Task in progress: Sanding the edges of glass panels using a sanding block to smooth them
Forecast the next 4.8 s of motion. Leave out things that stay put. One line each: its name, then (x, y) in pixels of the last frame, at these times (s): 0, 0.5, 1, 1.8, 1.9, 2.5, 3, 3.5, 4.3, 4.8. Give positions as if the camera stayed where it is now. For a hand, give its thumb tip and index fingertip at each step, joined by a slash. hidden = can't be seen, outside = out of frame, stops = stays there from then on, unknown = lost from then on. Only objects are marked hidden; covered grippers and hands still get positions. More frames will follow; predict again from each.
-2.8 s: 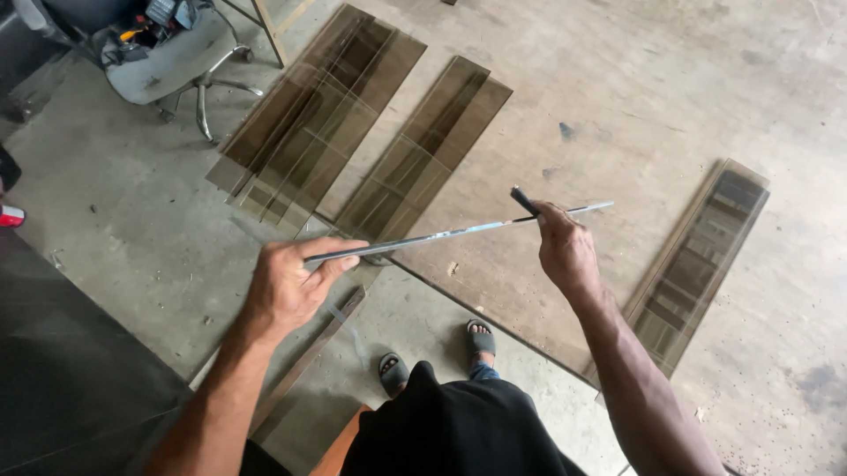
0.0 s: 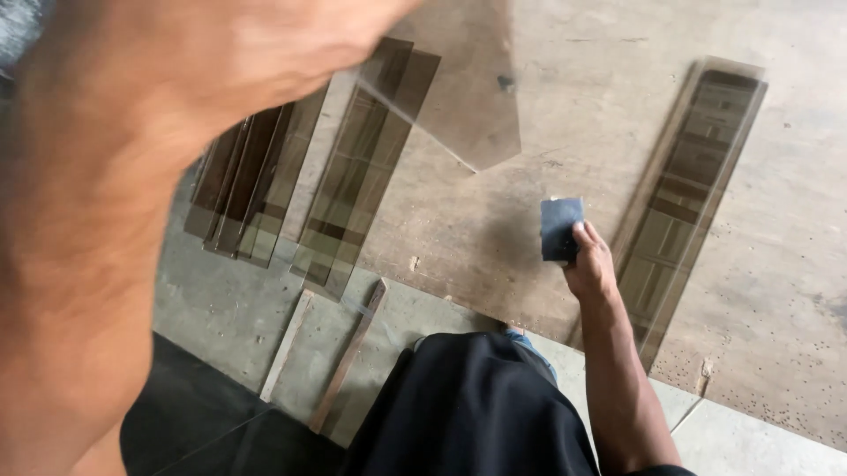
dark sanding block: (561, 229) (308, 169) (453, 116) (191, 266) (277, 218) (150, 345) (215, 306) (370, 233) (483, 156) (291, 285)
tinted glass panel: hidden (301, 221) (311, 233) (316, 242) (318, 246) (334, 258) (334, 263) (328, 262) (332, 264) (346, 268)
right hand: (571, 232)/(572, 224) (338, 187)/(326, 175) (455, 129)/(443, 114) (234, 283)/(209, 269) (282, 250)/(261, 232) (179, 352)/(167, 334) (235, 322)/(217, 310) (409, 225)/(392, 214) (500, 170)/(486, 155) (339, 290)/(317, 279)

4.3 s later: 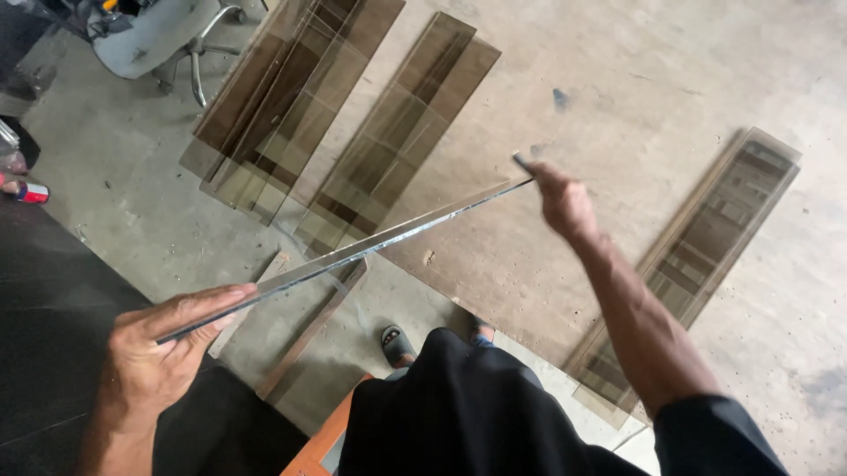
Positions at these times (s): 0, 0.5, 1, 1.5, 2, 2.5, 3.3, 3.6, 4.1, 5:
dark sanding block: (525, 165) (318, 256) (590, 178) (534, 436) outside outside (558, 387) (489, 342) (460, 296) (542, 100)
tinted glass panel: (371, 245) (380, 248) (368, 241) (459, 241) (665, 238) (683, 265) stops
tinted glass panel: (410, 152) (410, 152) (410, 152) (410, 152) (410, 152) (410, 152) (410, 152) (410, 152) (381, 144) (380, 164)
left hand: (233, 318)/(239, 292) (236, 321)/(243, 309) (221, 327)/(242, 304) (315, 333)/(331, 313) (579, 324)/(582, 300) (594, 379)/(591, 398) (329, 279)/(337, 279) (336, 245)/(346, 248) (289, 217)/(302, 209) (251, 184)/(265, 177)
right hand: (540, 184)/(528, 165) (370, 273)/(347, 255) (600, 209)/(589, 190) (551, 432)/(537, 427) outside outside (570, 395)/(564, 382) (502, 344)/(509, 335) (476, 300)/(470, 305) (539, 107)/(528, 90)

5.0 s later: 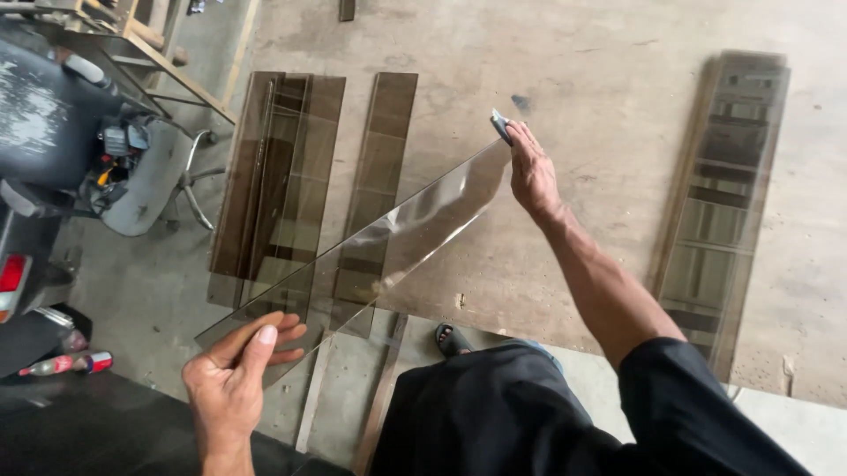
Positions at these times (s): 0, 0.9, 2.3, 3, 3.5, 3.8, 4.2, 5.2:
dark sanding block: (503, 128) (495, 124) (217, 364) (379, 258) (528, 163) (516, 175) (368, 293) (597, 130)
tinted glass panel: (377, 258) (372, 264) (388, 263) (391, 270) (392, 269) (401, 267) (402, 272) (370, 241)
left hand: (269, 333)/(279, 317) (276, 338)/(283, 325) (283, 346)/(282, 341) (276, 344)/(281, 334) (261, 369)/(285, 335) (255, 379)/(287, 338) (269, 374)/(290, 344) (249, 316)/(264, 287)
right hand: (503, 137)/(485, 124) (521, 149)/(500, 125) (279, 363)/(232, 348) (432, 271)/(392, 253) (562, 174)/(538, 153) (548, 183)/(506, 172) (454, 295)/(403, 272) (614, 159)/(604, 150)

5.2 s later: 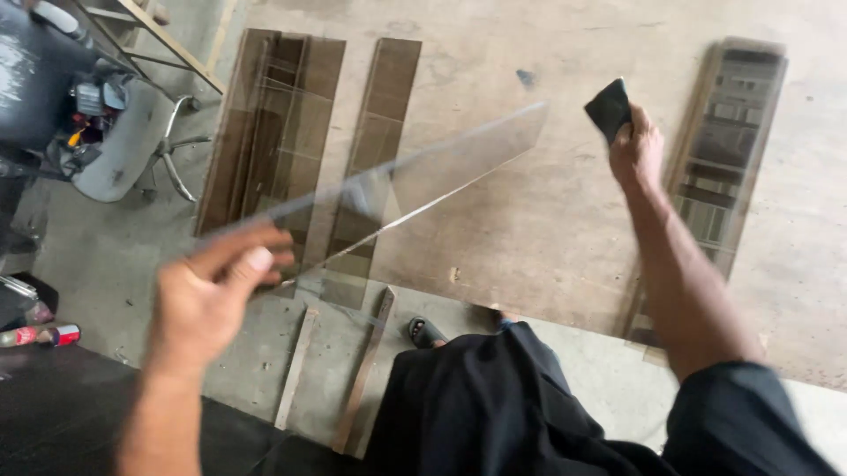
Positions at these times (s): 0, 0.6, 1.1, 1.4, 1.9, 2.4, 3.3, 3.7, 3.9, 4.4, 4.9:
dark sanding block: (610, 111) (572, 216) (554, 140) (373, 125) (473, 105) (404, 144) (162, 303) (141, 350) (158, 337) (386, 211) (487, 149)
tinted glass panel: (390, 196) (406, 143) (423, 84) (351, 185) (339, 221) (331, 238) (325, 248) (338, 250) (334, 256) (336, 263) (353, 252)
right hand: (625, 142)/(615, 132) (583, 215)/(574, 209) (561, 156)/(550, 144) (410, 142)/(382, 118) (482, 125)/(472, 105) (407, 185)/(385, 151) (217, 312)/(182, 297) (195, 352)/(167, 337) (204, 355)/(180, 335) (416, 231)/(392, 215) (504, 163)/(482, 148)

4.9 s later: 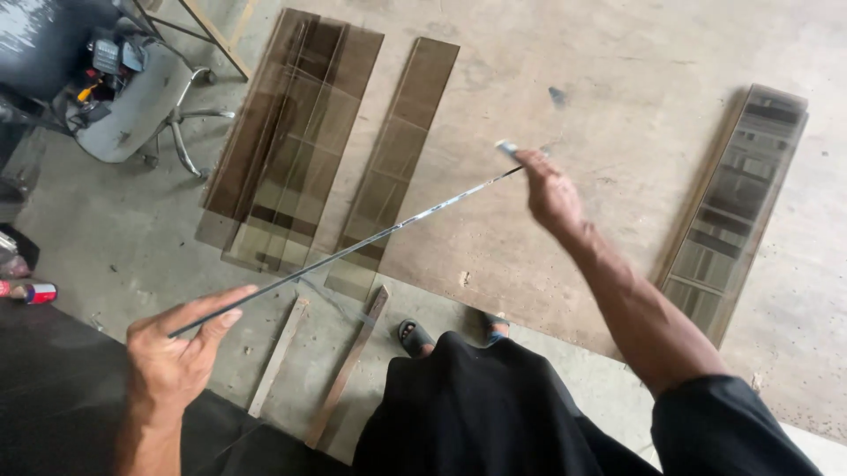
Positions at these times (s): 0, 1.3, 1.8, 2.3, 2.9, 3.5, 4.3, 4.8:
dark sanding block: (511, 152) (334, 278) (586, 358) (622, 475) (719, 471) (632, 376) (466, 200) (274, 184)
tinted glass panel: (377, 237) (370, 233) (527, 178) (676, 178) (712, 235) stops
tinted glass panel: (394, 165) (394, 165) (394, 165) (394, 165) (394, 165) (394, 165) (333, 169) (323, 180)
left hand: (235, 309)/(239, 291) (240, 319)/(249, 306) (393, 241)/(406, 227) (609, 240)/(614, 233) (639, 362)/(634, 380) (349, 281)/(364, 284) (275, 251)/(284, 250) (240, 249)/(253, 248)
right hand: (527, 169)/(506, 151) (401, 301)/(366, 277) (603, 370)/(599, 358) outside/(641, 474) outside/(723, 466) (646, 380)/(647, 366) (475, 203)/(476, 192) (327, 193)/(298, 168)

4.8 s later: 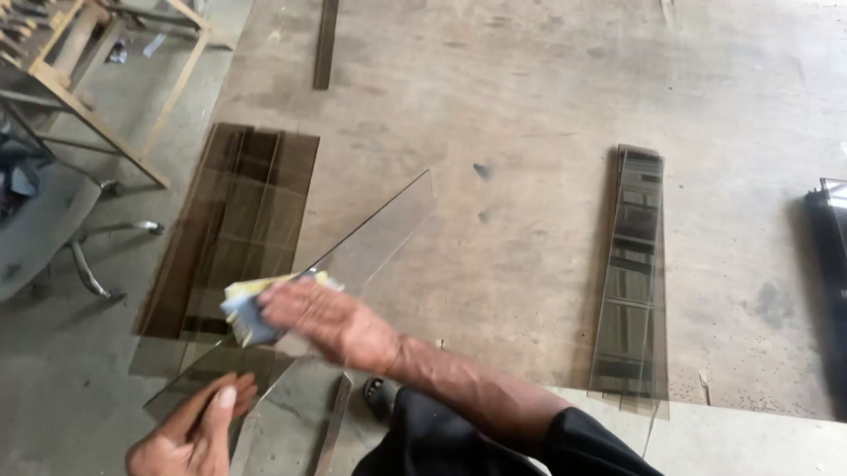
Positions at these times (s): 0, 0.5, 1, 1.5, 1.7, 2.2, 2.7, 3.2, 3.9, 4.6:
dark sanding block: (258, 312) (399, 172) (406, 165) (314, 250) (145, 431) (284, 304) (153, 440) (343, 277) (437, 191) (357, 276)
tinted glass panel: (311, 297) (317, 289) (328, 275) (322, 299) (324, 302) (315, 304) (324, 306) (325, 312) (351, 289) (341, 301)
left hand: (229, 390)/(241, 385) (225, 395)/(233, 385) (217, 400)/(224, 393) (239, 400)/(249, 391) (237, 411)/(243, 412) (236, 406)/(246, 403) (239, 409)/(240, 397) (231, 407)/(236, 395) (251, 403)/(258, 387) (246, 406)/(251, 392)
right hand: (313, 309)/(282, 290) (400, 179)/(387, 171) (417, 175)/(405, 164) (337, 276)/(305, 259) (224, 413)/(174, 406) (298, 315)/(274, 310) (219, 421)/(188, 419) (361, 284)/(344, 278) (451, 198)/(439, 190) (394, 276)/(364, 272)

